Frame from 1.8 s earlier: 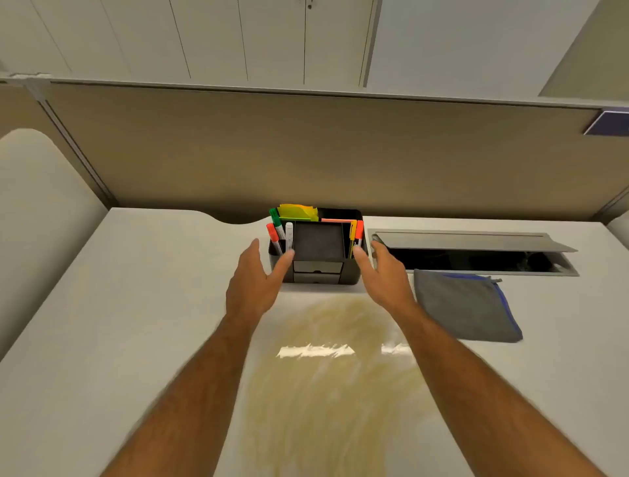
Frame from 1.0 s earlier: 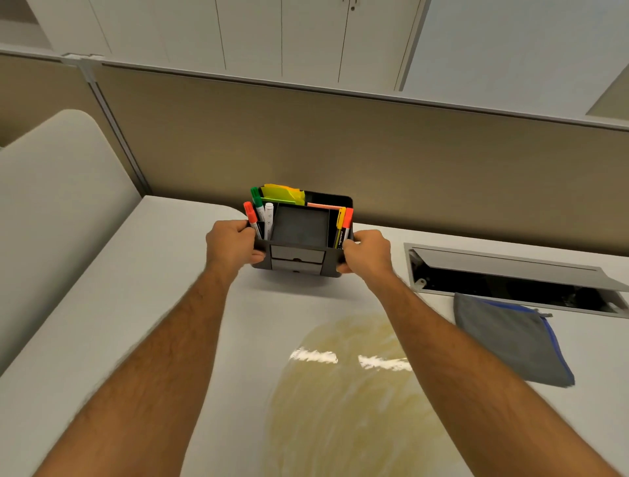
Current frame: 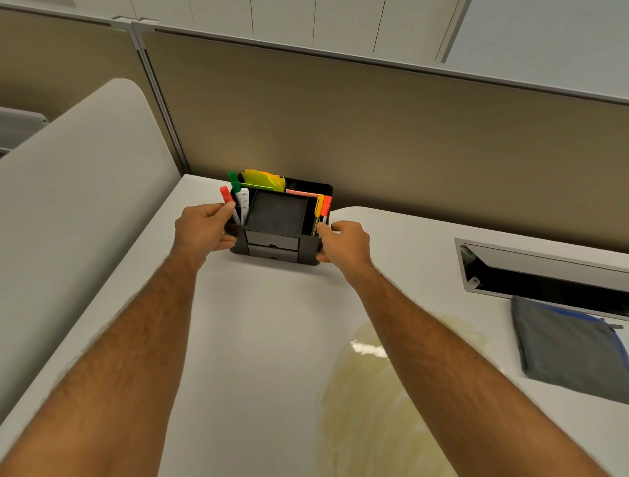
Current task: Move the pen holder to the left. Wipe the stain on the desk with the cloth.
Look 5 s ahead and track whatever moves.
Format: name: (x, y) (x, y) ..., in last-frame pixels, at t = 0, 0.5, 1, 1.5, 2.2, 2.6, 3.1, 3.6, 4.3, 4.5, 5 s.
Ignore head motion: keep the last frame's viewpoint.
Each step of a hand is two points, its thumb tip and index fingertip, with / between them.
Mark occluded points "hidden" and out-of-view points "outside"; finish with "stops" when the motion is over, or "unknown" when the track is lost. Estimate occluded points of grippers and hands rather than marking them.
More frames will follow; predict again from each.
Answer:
gray cloth with blue trim: (570, 346) (570, 346) (576, 349) (575, 332) (512, 380) (516, 370) (542, 419) (552, 461) (523, 421) (507, 372) (485, 349)
left hand: (231, 205)/(223, 205) (284, 293)/(256, 286) (328, 339)/(310, 298) (330, 338)/(313, 299) (330, 338)/(312, 300) (328, 338)/(312, 301) (330, 338)/(312, 299) stops
right hand: (323, 223)/(323, 234) (404, 270)/(411, 267) (524, 333)/(532, 341) (569, 313)/(563, 319) (543, 394)/(534, 365) (493, 340)/(498, 307) (519, 386)/(531, 352) (500, 462)/(530, 395) (499, 379)/(520, 351) (482, 343)/(495, 314) (460, 345)/(450, 310)

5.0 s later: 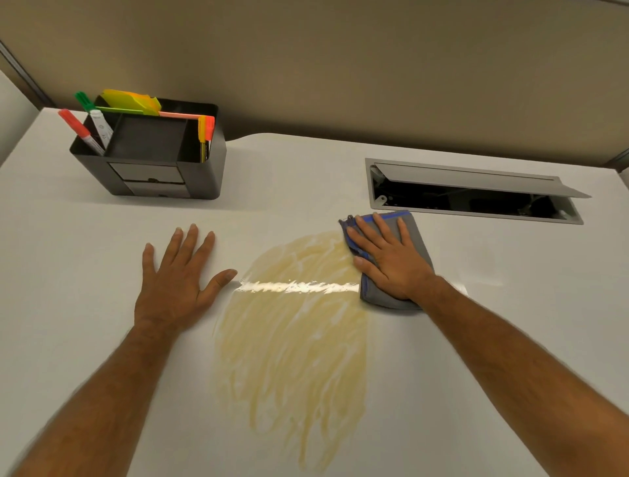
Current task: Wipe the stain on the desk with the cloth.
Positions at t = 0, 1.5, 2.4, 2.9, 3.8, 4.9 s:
gray cloth with blue trim: (388, 261) (374, 329) (349, 240) (346, 260) (357, 359) (329, 363)
left hand: (227, 270)/(208, 234) (228, 273)/(206, 233) (227, 271)/(208, 232) (227, 270)/(208, 232) (216, 288)/(203, 246) (213, 299)/(199, 250)
right hand: (357, 258)/(352, 227) (344, 295)/(370, 266) (320, 243)/(314, 212) (319, 271)/(306, 237) (326, 370)/(314, 322) (300, 318)/(341, 295)

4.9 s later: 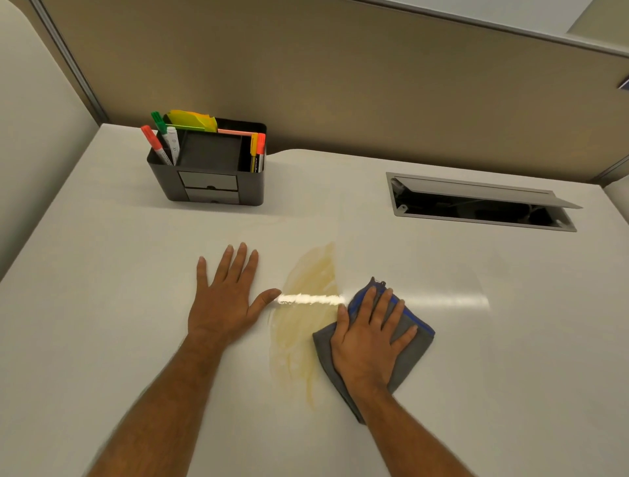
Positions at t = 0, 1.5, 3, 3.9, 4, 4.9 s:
gray cloth with blue trim: (372, 346) (338, 279) (320, 349) (308, 266) (307, 266) (299, 374)
left hand: (272, 289)/(252, 248) (271, 288)/(252, 249) (224, 296)/(204, 255) (225, 294)/(205, 255) (224, 292)/(204, 254) (230, 292)/(204, 256)
right hand: (346, 307)/(377, 288) (313, 294)/(298, 261) (290, 312)/(325, 289) (276, 263)/(275, 234) (275, 269)/(269, 241) (271, 375)/(252, 368)

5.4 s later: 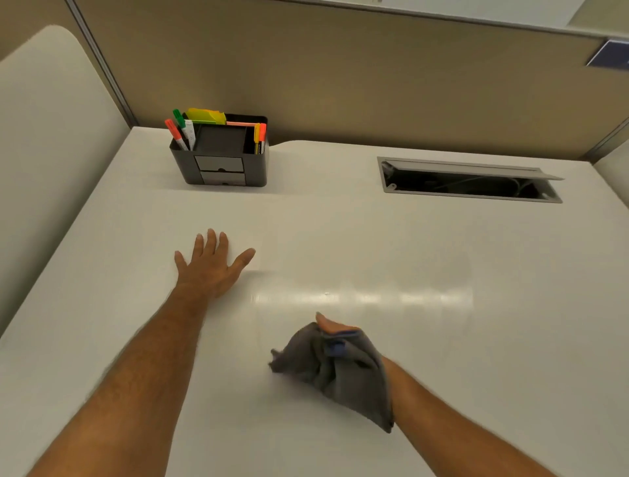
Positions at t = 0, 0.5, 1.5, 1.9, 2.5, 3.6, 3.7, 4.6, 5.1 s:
gray cloth with blue trim: (341, 323) (385, 332) (377, 307) (349, 252) (300, 300) (373, 312) (411, 311) (273, 291) (287, 346)
left hand: (249, 253)/(222, 233) (259, 258)/(221, 234) (260, 258)/(220, 234) (257, 255)/(219, 233) (253, 255)/(219, 233) (250, 255)/(219, 235) (250, 256)/(219, 235) (235, 249)/(219, 236) (221, 242)/(220, 240)

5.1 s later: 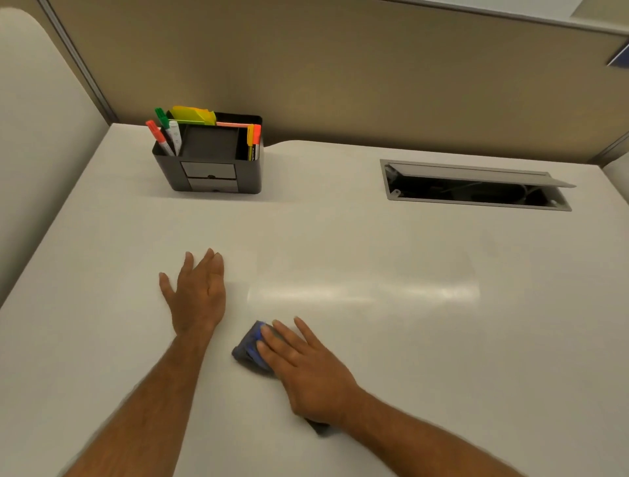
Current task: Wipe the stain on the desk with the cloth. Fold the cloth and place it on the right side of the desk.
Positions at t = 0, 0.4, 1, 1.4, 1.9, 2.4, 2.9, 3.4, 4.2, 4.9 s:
gray cloth with blue trim: (285, 377) (366, 298) (403, 302) (312, 255) (264, 293) (384, 252) (396, 243) (289, 218) (312, 249) (387, 262)
left hand: (212, 262)/(210, 255) (242, 240)/(232, 238) (246, 229)/(233, 217) (239, 226)/(229, 212) (221, 214)/(219, 206) (239, 215)/(224, 207) (241, 217)/(223, 205) (240, 214)/(223, 202) (298, 218)/(308, 223) (370, 233)/(383, 232)
right hand: (287, 376)/(262, 339) (366, 292)/(357, 265) (405, 293)/(411, 268) (313, 253)/(317, 218) (270, 297)/(251, 261) (386, 245)/(380, 220) (394, 224)/(401, 208) (285, 205)/(282, 186) (306, 215)/(306, 202) (425, 226)/(405, 227)

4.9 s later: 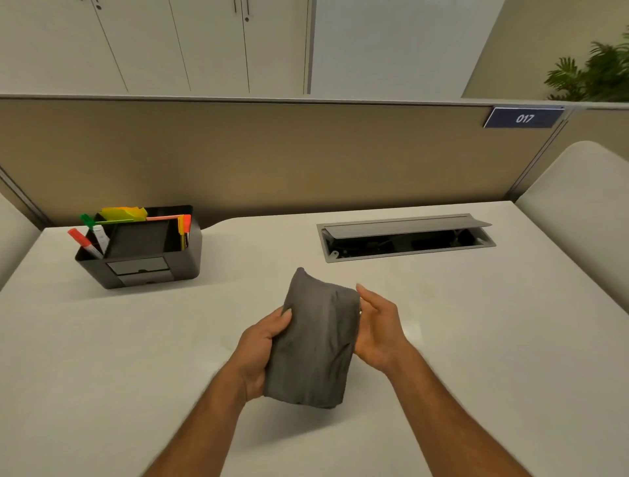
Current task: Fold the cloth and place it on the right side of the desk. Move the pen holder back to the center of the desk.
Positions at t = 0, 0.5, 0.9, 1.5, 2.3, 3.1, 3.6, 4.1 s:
black pen holder with markers: (140, 248) (140, 248) (140, 248) (140, 248) (140, 248) (173, 247) (250, 245) (275, 251)
gray cloth with blue trim: (313, 339) (384, 301) (409, 269) (399, 284) stops
left hand: (294, 311)/(308, 307) (360, 307)/(357, 289) (372, 264)/(375, 251) (326, 291)/(315, 274) (81, 263)/(66, 271) (111, 256)/(118, 258) (199, 250)/(206, 257) (226, 257)/(234, 264)
right hand: (348, 294)/(332, 296) (411, 292)/(410, 281) (432, 276)/(441, 248) (409, 292)/(418, 270) (188, 244)/(204, 239) (212, 243)/(213, 247) (289, 243)/(293, 248) (315, 255)/(317, 255)

